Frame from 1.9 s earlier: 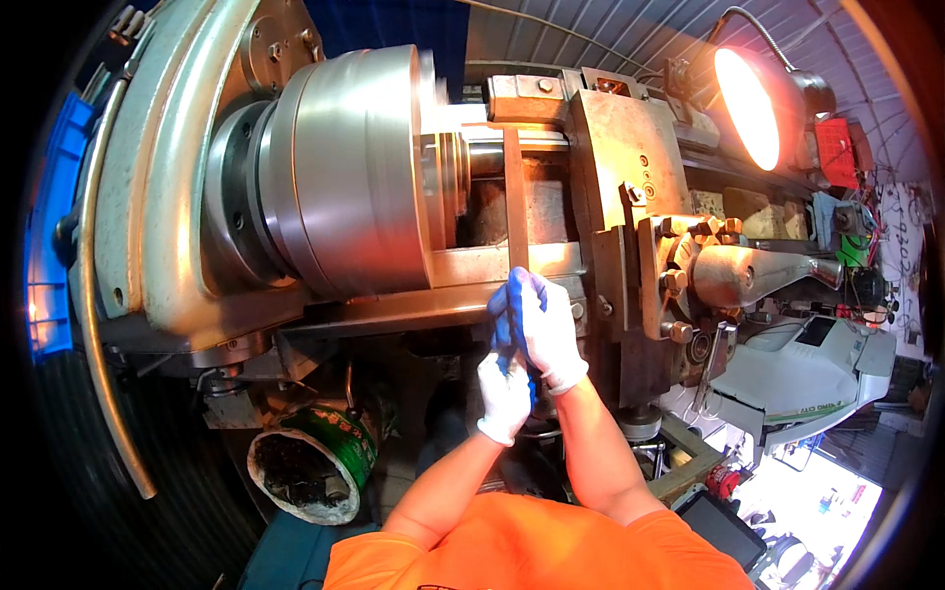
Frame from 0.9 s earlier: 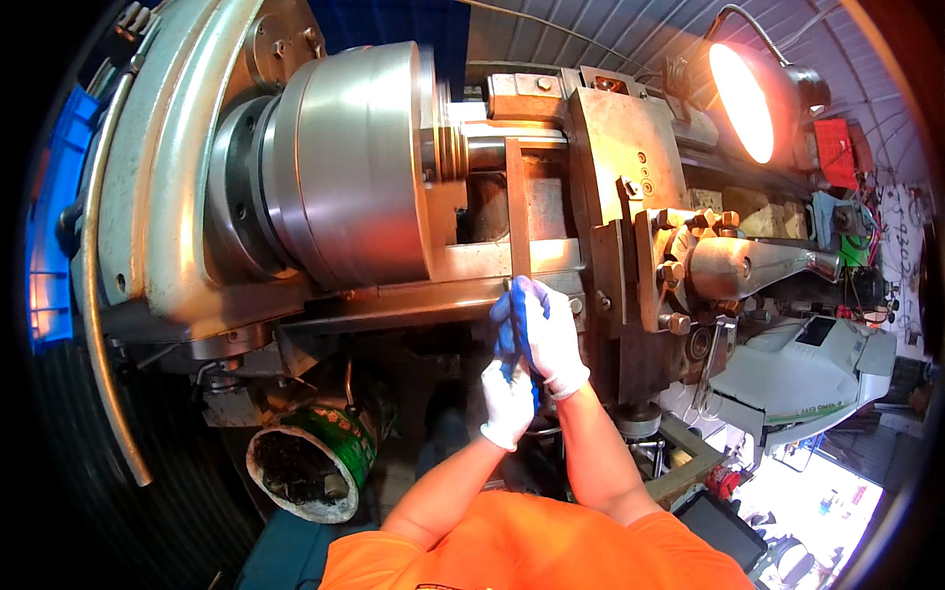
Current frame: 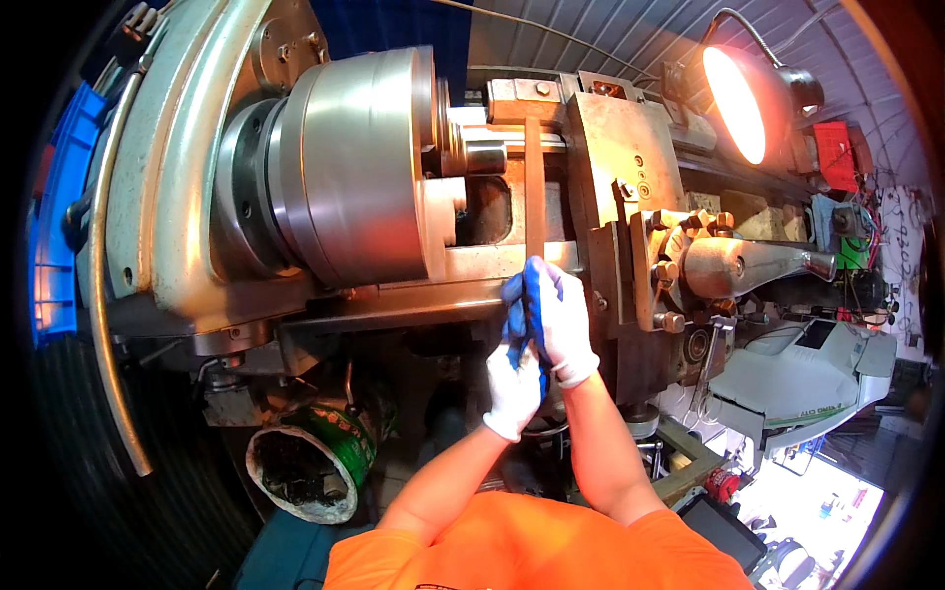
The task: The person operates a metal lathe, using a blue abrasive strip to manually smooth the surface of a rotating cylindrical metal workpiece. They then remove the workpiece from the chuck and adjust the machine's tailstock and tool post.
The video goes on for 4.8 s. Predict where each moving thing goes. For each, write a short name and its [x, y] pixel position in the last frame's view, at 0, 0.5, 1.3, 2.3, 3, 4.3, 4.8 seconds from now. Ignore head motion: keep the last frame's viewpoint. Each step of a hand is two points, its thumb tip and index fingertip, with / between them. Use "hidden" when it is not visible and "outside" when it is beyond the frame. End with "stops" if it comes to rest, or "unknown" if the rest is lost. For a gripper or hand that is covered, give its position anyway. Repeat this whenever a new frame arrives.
flat metal file with orange handle: [534, 243] [517, 263] [541, 217] [527, 269] [513, 260] [513, 259] [512, 228]
left hand: [533, 339]/[537, 330] [519, 354]/[525, 358] [533, 313]/[537, 319] [526, 363]/[530, 354] [515, 354]/[520, 358] [515, 351]/[520, 346] [515, 322]/[521, 321]
right hand: [532, 260]/[512, 294] [514, 280]/[498, 312] [534, 231]/[512, 267] [526, 286]/[506, 319] [510, 276]/[495, 310] [509, 276]/[493, 307] [511, 241]/[494, 277]

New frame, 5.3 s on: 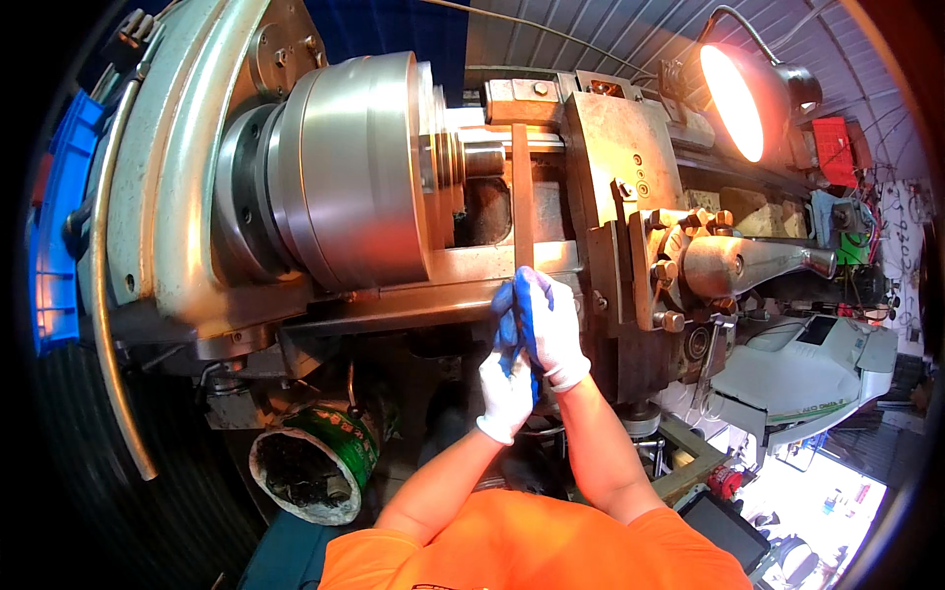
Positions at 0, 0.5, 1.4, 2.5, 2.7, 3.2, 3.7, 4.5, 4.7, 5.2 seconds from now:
flat metal file with orange handle: [524, 252] [513, 253] [528, 254] [533, 195] [520, 242] [514, 259] [512, 246] [512, 257] [511, 252] [510, 227]
left hand: [525, 347]/[528, 336] [516, 343]/[521, 340] [524, 346]/[528, 331] [527, 291]/[530, 298] [521, 335]/[523, 325] [515, 348]/[519, 337] [514, 335]/[518, 327] [514, 345]/[519, 332] [513, 340]/[517, 331] [512, 316]/[520, 312]
right hand: [521, 272]/[503, 304] [508, 271]/[494, 304] [526, 269]/[506, 304] [529, 207]/[507, 244] [519, 258]/[501, 294] [510, 274]/[494, 308] [510, 259]/[493, 296] [511, 272]/[492, 305] [509, 267]/[492, 302] [510, 240]/[493, 274]

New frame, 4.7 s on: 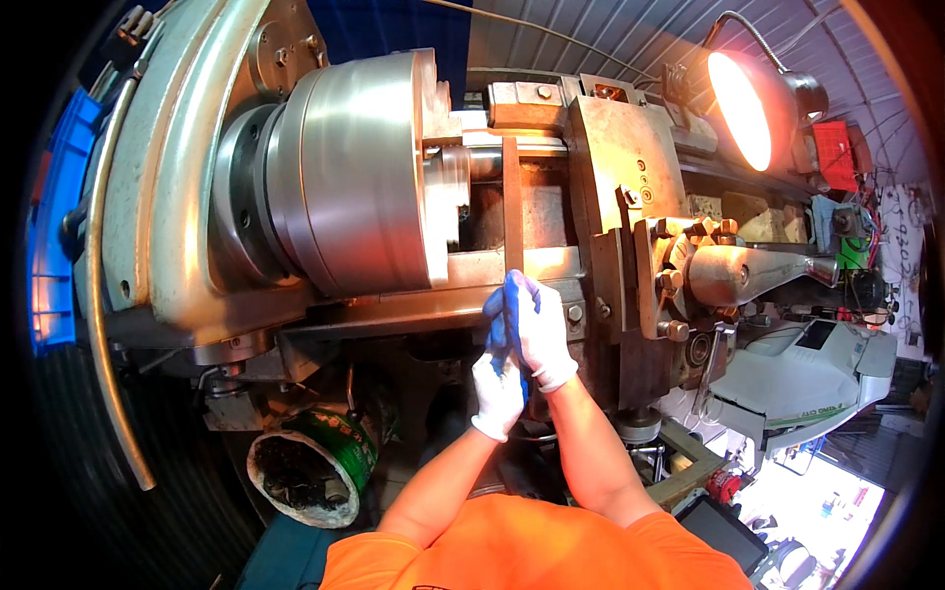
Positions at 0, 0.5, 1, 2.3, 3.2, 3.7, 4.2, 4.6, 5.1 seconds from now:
flat metal file with orange handle: [514, 258] [512, 231] [524, 255] [524, 263] [511, 259] [538, 254] [515, 267] [517, 221] [586, 419]
left hand: [514, 347]/[519, 338] [514, 323]/[521, 318] [521, 348]/[524, 336] [520, 352]/[523, 342] [512, 344]/[519, 343] [529, 347]/[531, 333] [514, 355]/[520, 346] [517, 316]/[523, 323] [404, 407]/[392, 392]
right hand: [511, 273]/[494, 308] [513, 246]/[496, 281] [521, 272]/[502, 307] [522, 277]/[502, 312] [509, 272]/[493, 307] [534, 268]/[512, 305] [512, 281]/[496, 315] [519, 234]/[499, 272] [580, 437]/[569, 440]

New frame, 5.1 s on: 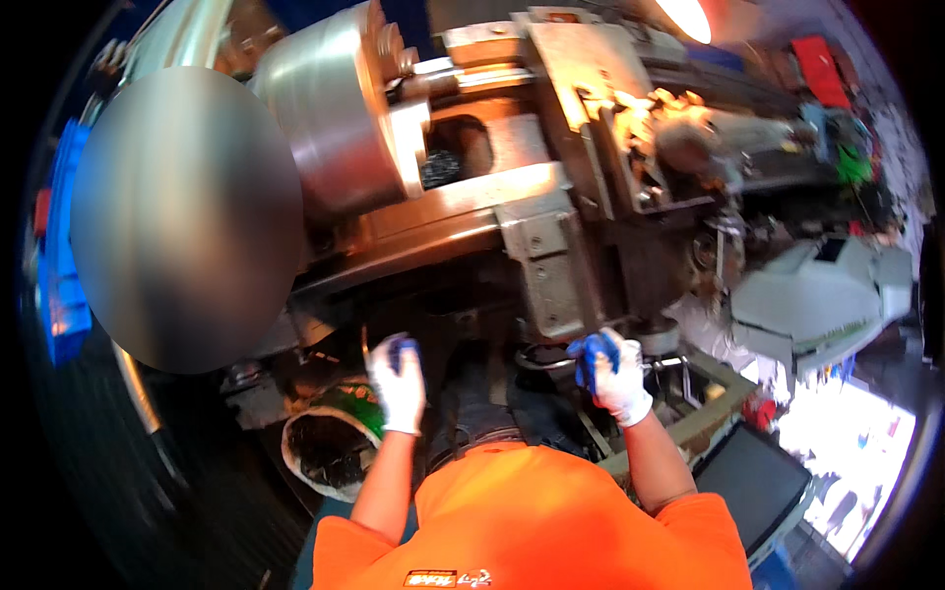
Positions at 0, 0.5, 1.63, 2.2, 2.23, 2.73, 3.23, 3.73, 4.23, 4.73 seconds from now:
flat metal file with orange handle: [586, 310] [642, 321] [565, 277] stops
steel bearing ring: [706, 255] [706, 255] [703, 253] [717, 284] [714, 289] [648, 322] [610, 324] [599, 322] [584, 320] [574, 311]
thin metal lathe control lever: [365, 347] [365, 347] [375, 338] [373, 331] [373, 332] [377, 328] [390, 327] [374, 330] stops
left hand: [414, 350]/[401, 337] [382, 351]/[350, 339] [397, 358]/[378, 356] [397, 353]/[372, 359] [396, 353]/[372, 359] [403, 349]/[381, 357] [406, 352]/[387, 358] [397, 355]/[375, 359] stops
right hand: [590, 342]/[581, 349] [650, 366]/[660, 333] [688, 265]/[706, 255] [731, 301]/[721, 287] [731, 306]/[719, 287] [673, 340]/[656, 310] [628, 342]/[610, 292] [622, 340]/[602, 291] [603, 338]/[587, 291] [589, 333]/[576, 285]

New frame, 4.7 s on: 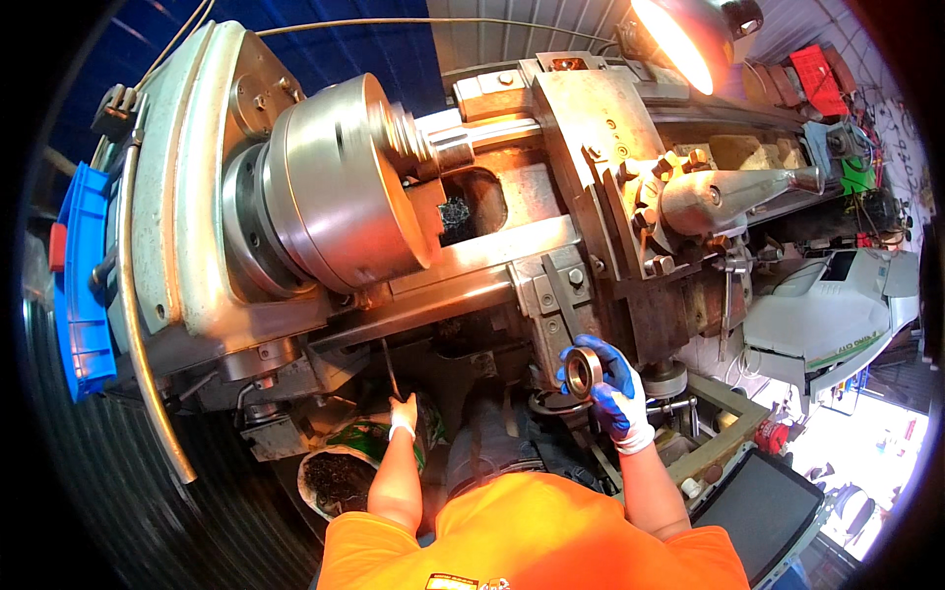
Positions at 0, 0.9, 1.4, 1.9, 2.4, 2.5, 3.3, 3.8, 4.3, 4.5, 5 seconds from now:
steel bearing ring: [582, 372] [544, 218] [524, 182] [516, 165] [501, 158] [499, 156] [490, 150] stops
left hand: [414, 392]/[390, 395] [418, 396]/[398, 376] [194, 348]/[169, 294] [194, 295]/[182, 256] [192, 308]/[180, 270] [190, 309]/[180, 271] [192, 315]/[177, 280] stops
right hand: [596, 391]/[586, 342] [553, 233]/[552, 187] [533, 192]/[532, 152] [523, 174]/[524, 139] [506, 173]/[506, 131] [505, 172]/[503, 129] [495, 170]/[493, 124] stops

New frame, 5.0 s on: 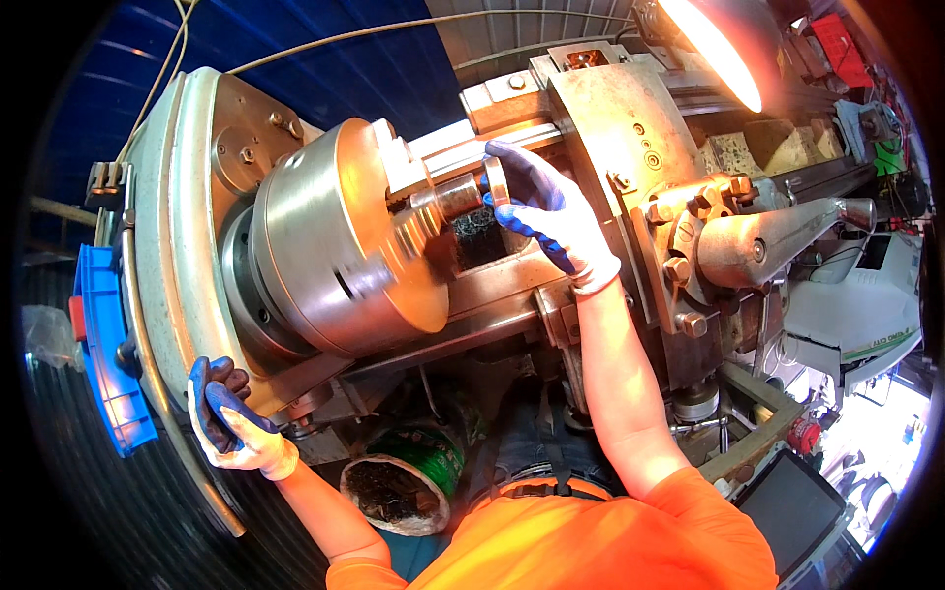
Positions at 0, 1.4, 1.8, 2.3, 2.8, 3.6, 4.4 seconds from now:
steel bearing ring: [496, 184] [508, 246] [518, 240] [489, 209] [469, 198] [467, 191] [470, 191]
left hand: [219, 403]/[195, 368] [442, 404]/[432, 403] [445, 402]/[432, 407] [445, 406]/[434, 394] [192, 408]/[176, 338] [170, 419]/[155, 363] [163, 427]/[154, 377]
right hand: [502, 210]/[498, 148] [543, 260]/[546, 189] [549, 251]/[553, 183] [511, 221]/[516, 154] [491, 214]/[486, 148] [491, 151]/[470, 144] [491, 148]/[469, 148]

